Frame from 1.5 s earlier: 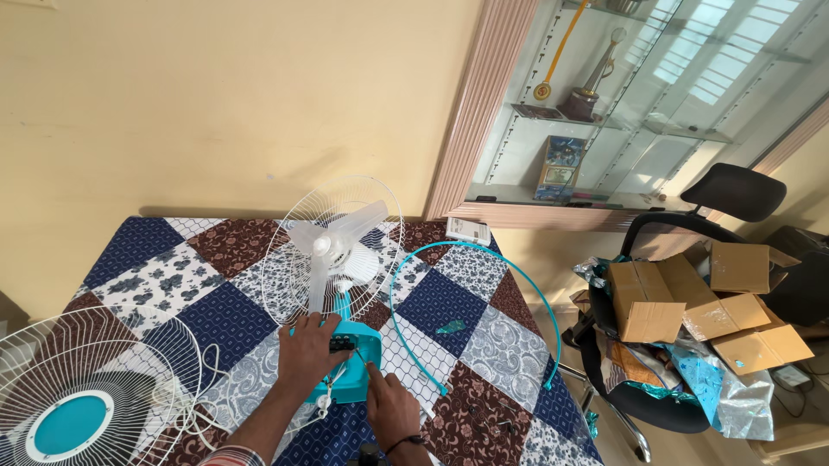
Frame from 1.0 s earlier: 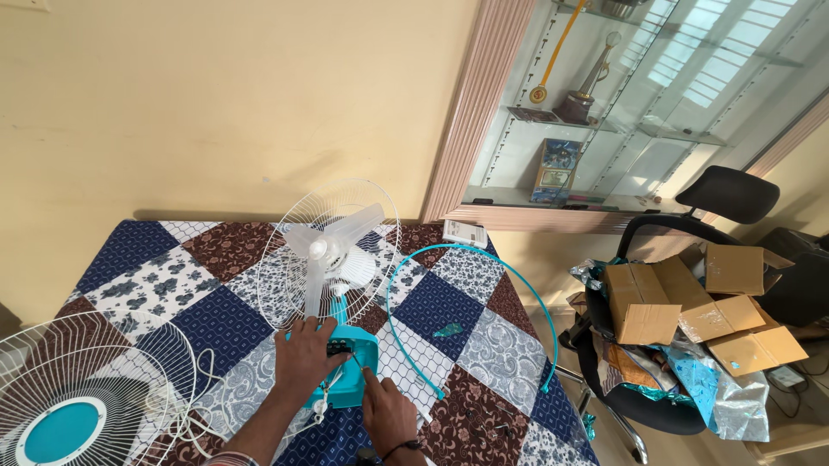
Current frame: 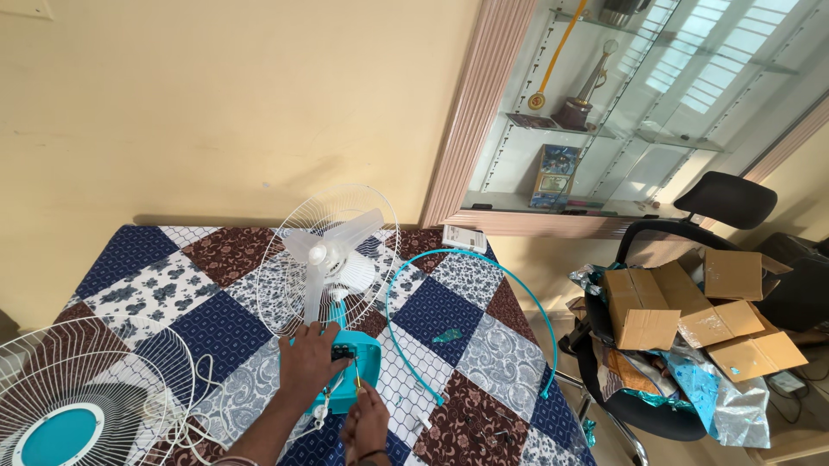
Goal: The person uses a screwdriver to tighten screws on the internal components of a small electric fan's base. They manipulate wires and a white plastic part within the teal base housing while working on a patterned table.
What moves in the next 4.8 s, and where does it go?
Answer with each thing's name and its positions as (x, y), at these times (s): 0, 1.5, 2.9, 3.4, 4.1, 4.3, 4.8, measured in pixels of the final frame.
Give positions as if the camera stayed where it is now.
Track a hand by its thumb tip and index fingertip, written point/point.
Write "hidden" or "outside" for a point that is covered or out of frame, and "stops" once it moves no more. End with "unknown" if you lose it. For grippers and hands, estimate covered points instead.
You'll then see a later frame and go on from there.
yellow-handled screwdriver: (359, 381) (366, 372) (367, 376) (369, 373) (362, 373) (358, 377) (375, 385)
right hand: (362, 392)/(355, 383) (375, 405)/(374, 373) (374, 402)/(372, 376) (371, 397)/(372, 372) (363, 391)/(367, 378) (363, 386)/(354, 379) (373, 384)/(372, 376)

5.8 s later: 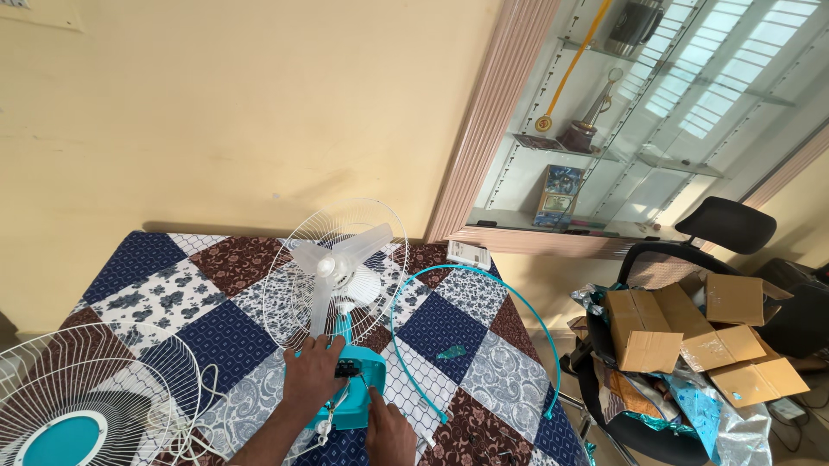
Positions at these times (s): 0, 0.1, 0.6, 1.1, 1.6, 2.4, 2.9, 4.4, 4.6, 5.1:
left hand: (345, 383)/(337, 345) (347, 383)/(337, 346) (350, 382)/(339, 346) (351, 381)/(337, 350) (352, 380)/(339, 344) (350, 384)/(359, 341) stops
right hand: (371, 408)/(374, 389) (370, 409)/(373, 387) (366, 406)/(368, 392) (372, 399)/(355, 391) (363, 396)/(365, 396) (370, 411)/(374, 391) (370, 411)/(372, 385) (367, 419)/(369, 380) (363, 402)/(368, 382) (366, 399)/(358, 390)

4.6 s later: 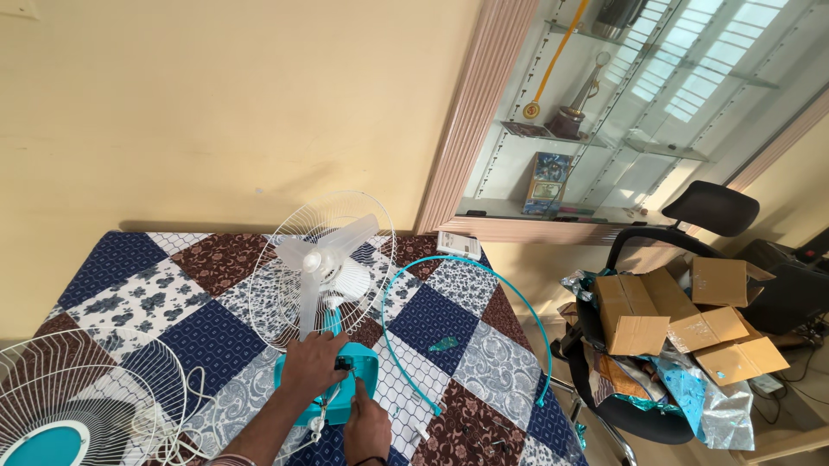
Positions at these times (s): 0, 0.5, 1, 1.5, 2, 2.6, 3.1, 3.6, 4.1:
yellow-handled screwdriver: (356, 381) (354, 387) (367, 385) (358, 384) (356, 383) (356, 382) (354, 385) (380, 397) (381, 403)
left hand: (345, 377)/(342, 344) (343, 379)/(344, 339) (348, 379)/(344, 346) (347, 379)/(344, 347) (347, 379)/(342, 347) (347, 378)/(341, 347) (343, 379)/(342, 345) (329, 388)/(347, 331) (312, 374)/(320, 336)
right hand: (355, 400)/(360, 379) (358, 397)/(349, 388) (369, 402)/(372, 380) (363, 409)/(362, 384) (364, 413)/(362, 380) (361, 399)/(359, 383) (362, 395)/(352, 388) (390, 397)/(376, 397) (378, 416)/(379, 392)

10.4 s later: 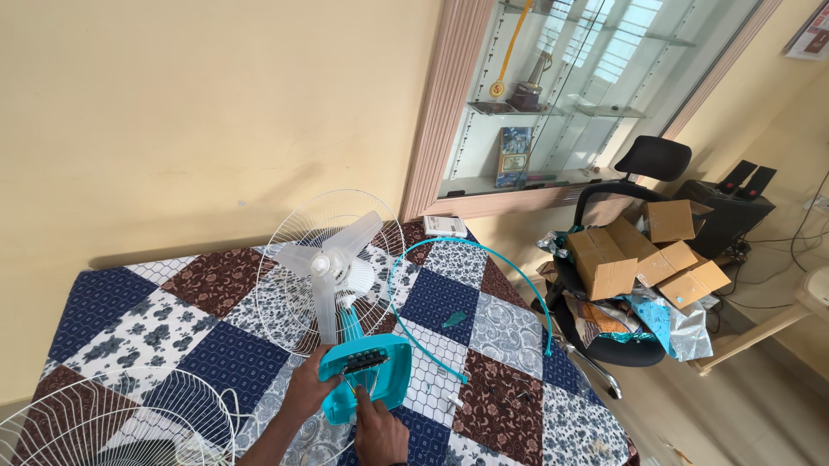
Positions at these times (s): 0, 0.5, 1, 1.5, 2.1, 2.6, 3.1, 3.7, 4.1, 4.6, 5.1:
right hand: (359, 411)/(361, 387) (350, 399)/(343, 389) (360, 399)/(348, 398) (357, 409)/(359, 387) (355, 407)/(357, 388) (355, 407)/(357, 387) (358, 409)/(360, 386) (351, 393)/(344, 388) (359, 402)/(343, 402) (356, 407)/(359, 390) (355, 406)/(357, 390)

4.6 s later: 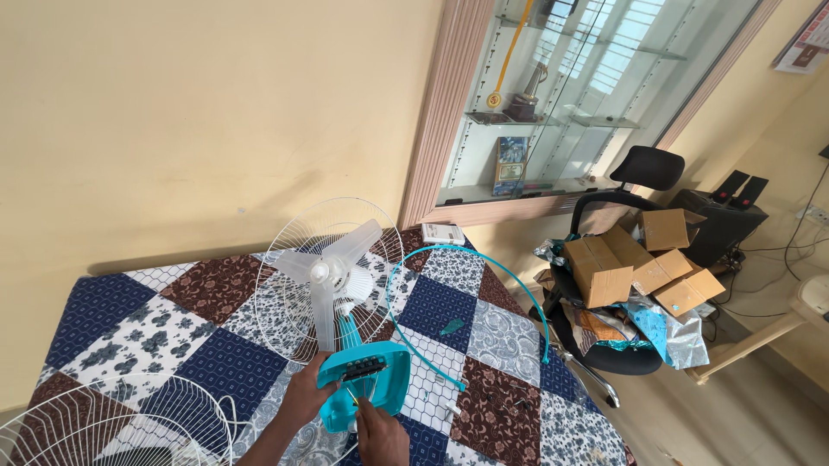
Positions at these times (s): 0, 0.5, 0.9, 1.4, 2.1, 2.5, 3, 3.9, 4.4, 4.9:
right hand: (358, 415)/(361, 398) (357, 414)/(359, 398) (354, 411)/(356, 397) (353, 404)/(348, 404) (361, 409)/(364, 401) (359, 409)/(362, 398) (357, 410)/(361, 398) (360, 402)/(343, 409) (360, 413)/(363, 403) (355, 410)/(359, 401)

